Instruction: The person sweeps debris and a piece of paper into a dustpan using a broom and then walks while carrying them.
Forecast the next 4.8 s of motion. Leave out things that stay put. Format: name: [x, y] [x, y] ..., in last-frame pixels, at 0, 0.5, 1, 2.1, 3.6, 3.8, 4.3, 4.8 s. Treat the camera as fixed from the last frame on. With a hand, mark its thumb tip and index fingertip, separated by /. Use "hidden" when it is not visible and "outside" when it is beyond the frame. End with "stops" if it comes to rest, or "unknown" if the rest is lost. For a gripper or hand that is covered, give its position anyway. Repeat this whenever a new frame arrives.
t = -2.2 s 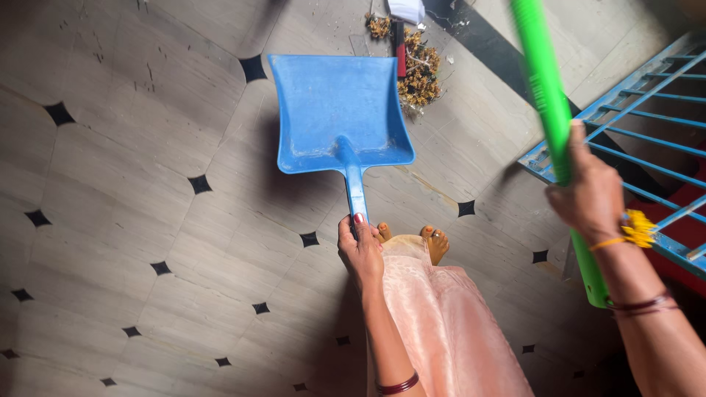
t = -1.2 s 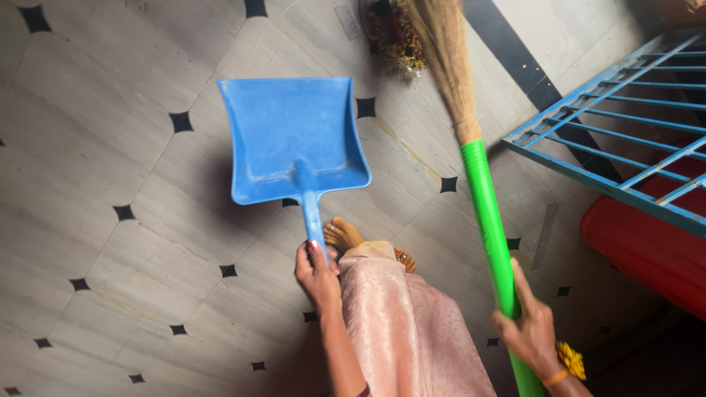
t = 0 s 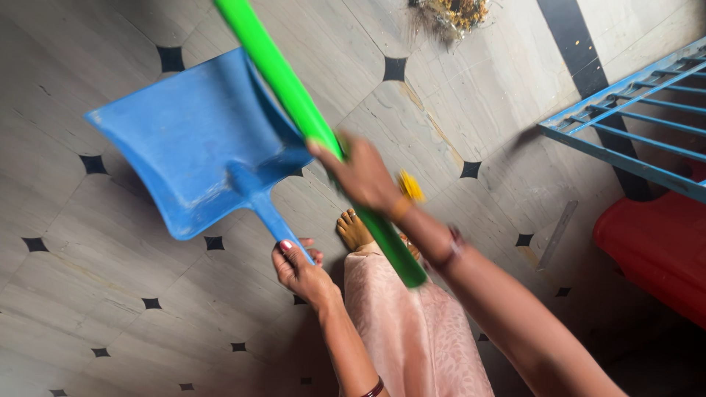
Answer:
blue plastic dustpan: [210, 149] [219, 131] [246, 132] [325, 119] [326, 114] [330, 117] [336, 117] [327, 119]
grass broom with green handle: [276, 72] [405, 116] [404, 130] [529, 132] [460, 274] [474, 194] [460, 245] [452, 237]
pile of dried flower debris: [455, 15] [455, 15] [455, 15] [455, 15] [342, 151] [336, 148] [333, 149] [338, 152]
left hand: [283, 242]/[293, 238] [284, 230]/[293, 225] [290, 231]/[303, 229] [279, 200]/[276, 182] [281, 180]/[277, 164] [286, 188]/[283, 172] [303, 197]/[301, 179] [299, 194]/[294, 180]
right hand: [310, 145]/[325, 156] [413, 231]/[414, 239] [431, 241]/[418, 247] [541, 240]/[558, 177] outside/[505, 375] [513, 345]/[526, 281] outside/[529, 351] outside/[510, 331]

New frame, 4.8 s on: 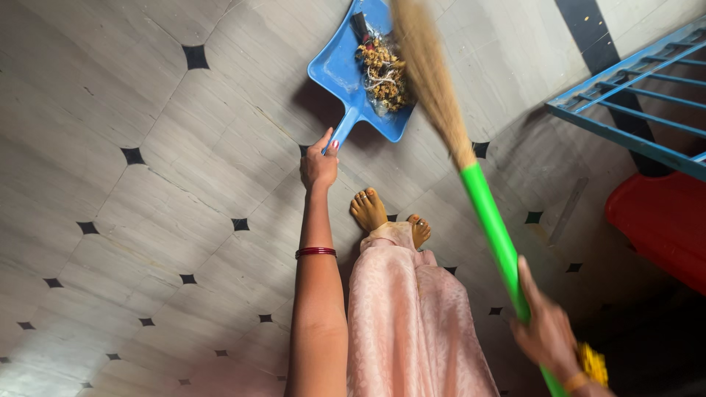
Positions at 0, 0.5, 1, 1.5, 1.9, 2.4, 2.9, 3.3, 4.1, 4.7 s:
blue plastic dustpan: [364, 73] [369, 79] [362, 80] [362, 86] [372, 89] [370, 88] [364, 96] [364, 105] [361, 114] [367, 114]
grass broom with green handle: [474, 176] [640, 55] [493, 141] [648, 83] [566, 83] [529, 179] [494, 213] [507, 100] [587, 104] [540, 199]
pile of dried flower debris: [383, 75] [384, 82] [376, 80] [380, 85] [387, 86] [385, 88] [370, 96] [370, 105] [367, 115] [372, 117]
white piece of paper: hidden hidden hidden hidden hidden hidden [374, 70] [377, 74] [372, 90] [381, 88]
left hand: [337, 141]/[332, 130] [337, 152]/[331, 139] [333, 149]/[327, 137] [333, 159]/[327, 145] [340, 161]/[335, 147] [338, 155]/[337, 157] [338, 161]/[337, 162] [341, 176]/[338, 177] stops
right hand: [516, 321]/[528, 255] [610, 136]/[660, 68] [534, 275]/[538, 216] [631, 148]/[669, 98] [582, 140]/[590, 98] [571, 329]/[584, 274] [539, 360]/[550, 305] [526, 161]/[532, 107] [581, 183]/[605, 130] [576, 321]/[587, 277]

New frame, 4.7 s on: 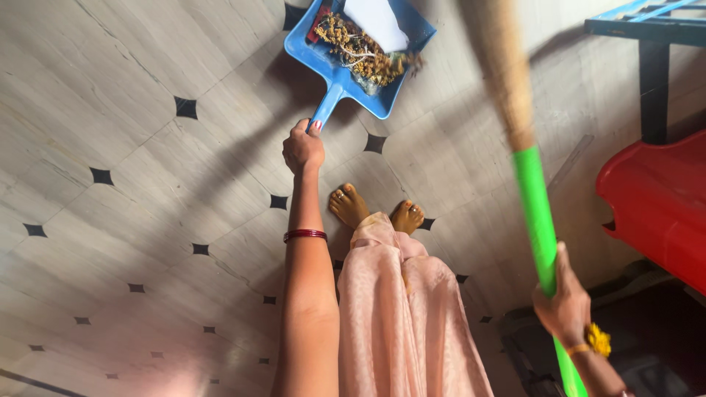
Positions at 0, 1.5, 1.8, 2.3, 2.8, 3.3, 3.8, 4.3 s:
blue plastic dustpan: [356, 51] [339, 62] [327, 63] [330, 58] [320, 58] [304, 60] [305, 69] [339, 89]
grass broom with green handle: [528, 163] outside outside [557, 113] [401, 38] outside [533, 121] [487, 186]
pile of dried flower debris: [362, 55] [343, 69] [335, 68] [337, 61] [327, 64] [310, 63] [312, 72] [347, 92]
white piece of paper: [376, 21] [347, 19] [331, 18] [347, 9] [317, 14] [293, 13] [299, 24] [348, 52]
left hand: [315, 123]/[314, 125] [312, 144]/[312, 146] [309, 149]/[310, 152] [307, 138]/[311, 144] [309, 148]/[312, 148] [304, 150]/[307, 152] [302, 158]/[307, 157] [317, 165]/[316, 164]
right hand: [544, 283]/[564, 242] [577, 56]/outside [558, 77]/[541, 8] [580, 250]/[600, 201] [521, 189]/[498, 130] outside [617, 266]/[621, 214] [536, 307]/[541, 266]

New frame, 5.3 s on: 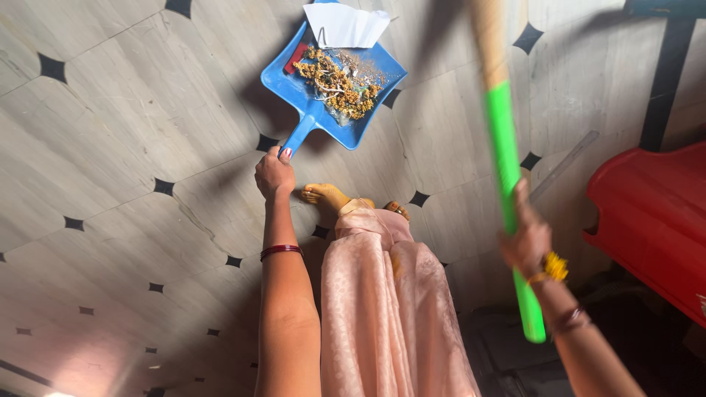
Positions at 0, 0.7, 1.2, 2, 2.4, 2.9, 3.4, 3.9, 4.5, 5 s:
blue plastic dustpan: [329, 82] [318, 87] [306, 122] [134, 205] outside outside outside outside outside outside
grass broom with green handle: [500, 110] [456, 197] [484, 200] [394, 309] outside [481, 172] [339, 373] [286, 276] [395, 139] [118, 214]
pile of dried flower debris: [338, 85] [324, 89] [314, 129] [152, 221] outside outside outside outside outside outside
white piece of paper: [346, 25] [327, 39] [301, 69] [20, 108] outside outside hidden hidden hidden hidden
left hand: [286, 152]/[283, 151] [283, 163]/[271, 151] [281, 214]/[267, 207] [193, 384]/[157, 380] outside outside [41, 381]/[3, 368] [25, 354]/outside outside outside
right hand: [509, 230]/[528, 176] [500, 308]/[504, 268] [516, 348]/[500, 331] outside outside [454, 299]/[468, 291] outside [369, 382]/[375, 341] [497, 220]/[508, 225] [295, 315]/[336, 297]

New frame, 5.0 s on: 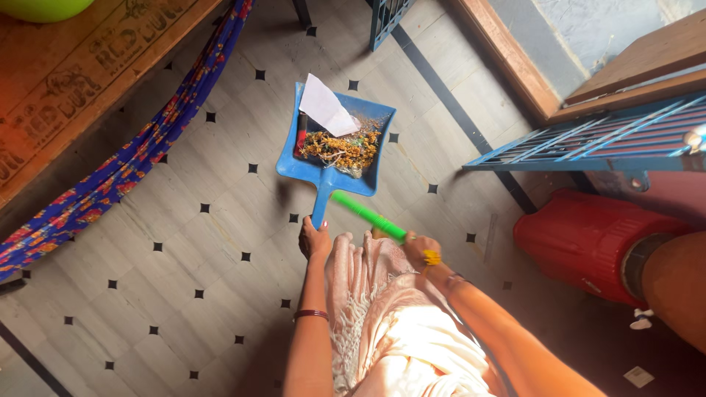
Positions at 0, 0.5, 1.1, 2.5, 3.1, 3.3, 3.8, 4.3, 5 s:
blue plastic dustpan: [335, 143] [335, 133] [357, 104] [338, 90] [323, 82] [346, 73] [346, 66] [358, 67] [368, 85]
grass broom with green handle: [359, 210] [451, 135] [395, 160] [324, 146] [418, 78] [396, 123] [447, 18] [462, 70] [463, 132]
pile of dried flower debris: [340, 149] [339, 142] [361, 111] [339, 97] [325, 89] [350, 80] [349, 72] [363, 73] [369, 92]
white piece of paper: [325, 107] [327, 98] [366, 60] [347, 48] [332, 41] [357, 31] [355, 27] [368, 25] [385, 45]
left hand: [324, 222]/[314, 219] [320, 213]/[309, 210] [310, 172]/[301, 164] [289, 153]/[282, 144] [277, 145]/[270, 137] [298, 134]/[292, 125] [302, 128]/[295, 119] [313, 127]/[307, 119] [313, 138]/[308, 128]
right hand: [403, 246]/[416, 240] [452, 184]/[465, 182] [406, 173]/[415, 173] [355, 178]/[359, 178] [405, 130]/[416, 146] [405, 152]/[419, 159] [430, 61]/[433, 80] [444, 100]/[436, 114] [450, 171]/[447, 189]

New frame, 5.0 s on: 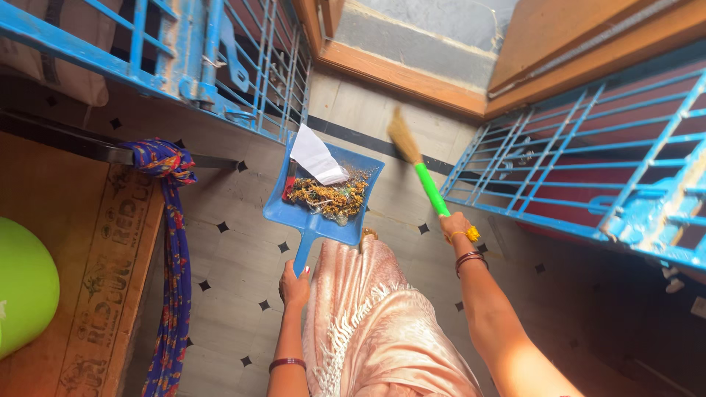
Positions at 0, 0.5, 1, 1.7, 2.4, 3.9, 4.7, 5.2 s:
blue plastic dustpan: [323, 193] [327, 205] [320, 227] [330, 239] [320, 240] [340, 260] [354, 268] [352, 272]
grass broom with green handle: [424, 174] [390, 254] [378, 276] [384, 394] [379, 294] [415, 330] [421, 327] [455, 314]
pile of dried flower debris: [328, 197] [331, 210] [321, 235] [330, 246] [320, 246] [341, 266] [355, 274] [355, 279]
white piece of paper: [316, 156] [327, 169] [325, 194] [336, 207] [329, 209] [351, 230] [359, 238] [356, 241]
left hand: [308, 267]/[298, 260] [299, 278]/[291, 270] [282, 297]/[274, 288] [283, 306]/[276, 296] [275, 308]/[268, 298] [292, 323]/[286, 312] [319, 339]/[310, 328] [323, 346]/[313, 337]
right hand: [436, 213]/[444, 228] [424, 285]/[437, 284] [412, 335]/[426, 335] outside [344, 383]/[349, 380] [396, 360]/[396, 363] [404, 368]/[405, 370] [448, 363]/[449, 362]

